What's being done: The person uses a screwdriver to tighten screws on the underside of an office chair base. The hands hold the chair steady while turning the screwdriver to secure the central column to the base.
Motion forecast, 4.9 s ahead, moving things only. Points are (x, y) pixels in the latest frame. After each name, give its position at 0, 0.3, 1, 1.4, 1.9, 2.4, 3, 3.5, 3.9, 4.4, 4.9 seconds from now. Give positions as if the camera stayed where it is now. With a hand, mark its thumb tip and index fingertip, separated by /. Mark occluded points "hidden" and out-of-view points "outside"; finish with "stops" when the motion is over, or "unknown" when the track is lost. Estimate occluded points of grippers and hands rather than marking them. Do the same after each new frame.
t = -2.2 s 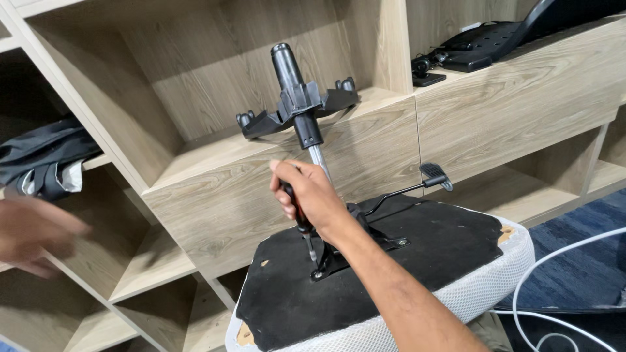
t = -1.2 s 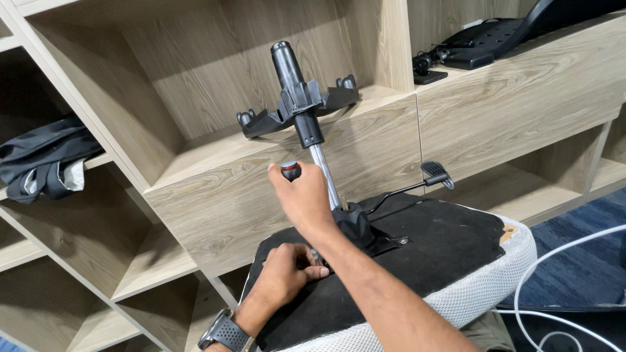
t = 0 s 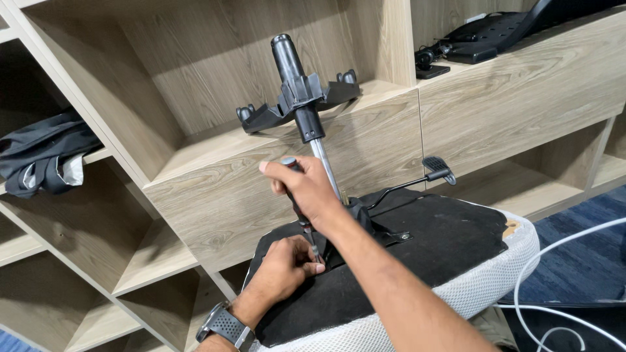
red and black screwdriver: (302, 213) (310, 207) (304, 212) (305, 209) (310, 209) (310, 203) (306, 205) (302, 206) stops
left hand: (322, 267)/(311, 262) (324, 268)/(310, 266) (324, 267)/(311, 263) (325, 267)/(310, 263) (324, 268)/(312, 265) (323, 267)/(313, 262) (324, 266)/(311, 266) (325, 266)/(313, 263) (325, 267)/(310, 267) (323, 268)/(308, 270) (238, 264)/(263, 251)
right hand: (265, 162)/(277, 180) (276, 155)/(289, 182) (267, 170)/(284, 182) (267, 173)/(284, 189) (278, 171)/(291, 183) (285, 175)/(299, 183) (293, 185)/(295, 184) (283, 210)/(297, 195) (288, 207)/(291, 197) (295, 204)/(292, 196) (290, 210)/(300, 190)

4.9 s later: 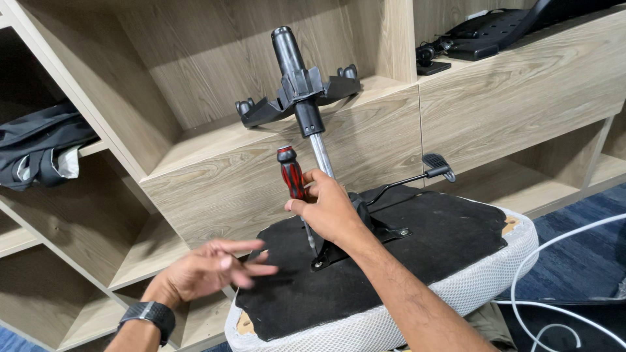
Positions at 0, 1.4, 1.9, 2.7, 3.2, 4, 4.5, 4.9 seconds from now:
left hand: (236, 259)/(261, 247) (319, 246)/(318, 237) (322, 262)/(309, 260) stops
right hand: (288, 205)/(298, 185) (290, 171)/(312, 154) (287, 179)/(287, 163) (287, 192)/(293, 172) (293, 183)/(293, 163) (291, 185)/(294, 169) (289, 188)/(285, 173) (285, 190)/(298, 180)

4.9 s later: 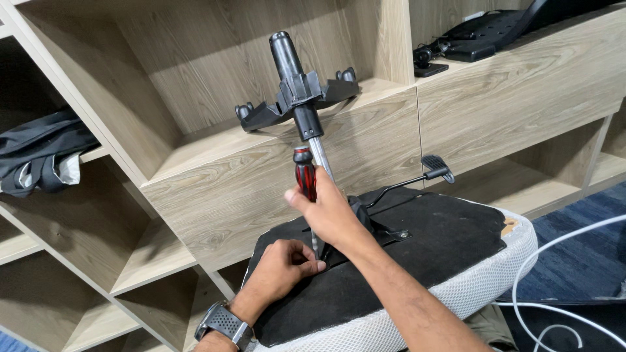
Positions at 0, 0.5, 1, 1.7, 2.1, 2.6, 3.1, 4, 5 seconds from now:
right hand: (285, 194)/(298, 184) (283, 191)/(296, 178) (286, 187)/(299, 163) (284, 205)/(304, 187) (283, 203)/(292, 191) (288, 203)/(292, 186) (289, 205)/(290, 188) (291, 208)/(311, 191) (284, 212)/(308, 197)

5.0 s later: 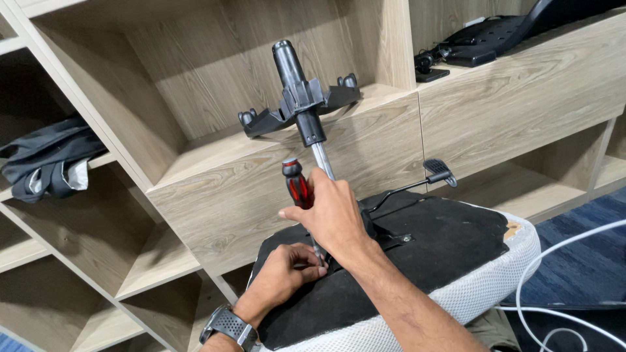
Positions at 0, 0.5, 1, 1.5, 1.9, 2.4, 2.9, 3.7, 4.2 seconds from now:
red and black screwdriver: (305, 209) (313, 205) (318, 204) (318, 205) (315, 204) (307, 210) stops
left hand: (325, 273)/(319, 271) (325, 274)/(322, 262) (270, 239)/(284, 235) (223, 267)/(221, 249) (253, 223)/(251, 219) (328, 268)/(315, 260) (329, 267)/(322, 255) stops
right hand: (288, 216)/(312, 201) (295, 202)/(311, 198) (293, 196)/(308, 191) (295, 201)/(308, 197) (287, 189)/(300, 186) (275, 179)/(291, 189) (264, 195)/(283, 198) (274, 178)/(287, 189) (265, 183)/(281, 193)

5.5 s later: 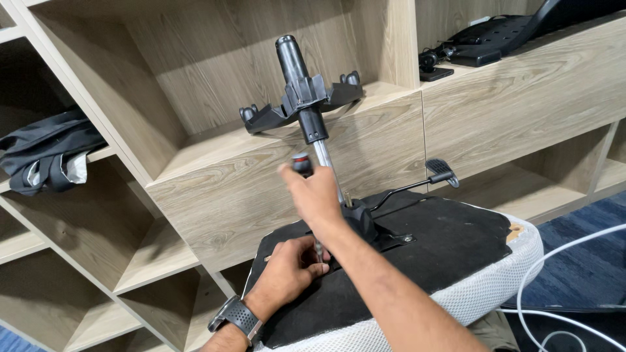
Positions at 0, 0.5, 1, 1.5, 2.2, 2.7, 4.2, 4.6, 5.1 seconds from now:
red and black screwdriver: (311, 208) (310, 207) (323, 207) (315, 205) (299, 213) (305, 207) (309, 209) (311, 208) (314, 209)
left hand: (327, 268)/(325, 256) (325, 268)/(321, 255) (325, 266)/(322, 258) (326, 266)/(323, 255) (326, 266)/(324, 259) (323, 256)/(320, 253) (324, 267)/(314, 262) stops
right hand: (279, 163)/(292, 183) (280, 161)/(290, 185) (300, 161)/(308, 180) (288, 160)/(300, 186) (262, 190)/(275, 196) (329, 114)/(323, 122) (275, 170)/(286, 184) (280, 158)/(289, 176) (277, 159)/(289, 175)

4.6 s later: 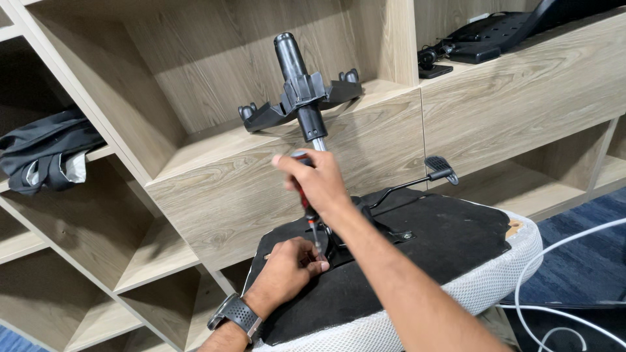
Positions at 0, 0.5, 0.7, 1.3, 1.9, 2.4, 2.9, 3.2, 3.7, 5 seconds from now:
red and black screwdriver: (309, 207) (312, 208) (311, 208) (323, 208) (302, 212) (301, 211) (309, 207) (311, 207) (312, 208) (300, 209)
right hand: (278, 157)/(288, 175) (275, 158)/(288, 174) (274, 158)/(294, 172) (300, 156)/(308, 177) (257, 168)/(269, 182) (256, 167)/(267, 179) (279, 168)/(285, 174) (277, 167)/(296, 182) (277, 168)/(294, 181) (279, 197)/(300, 176)

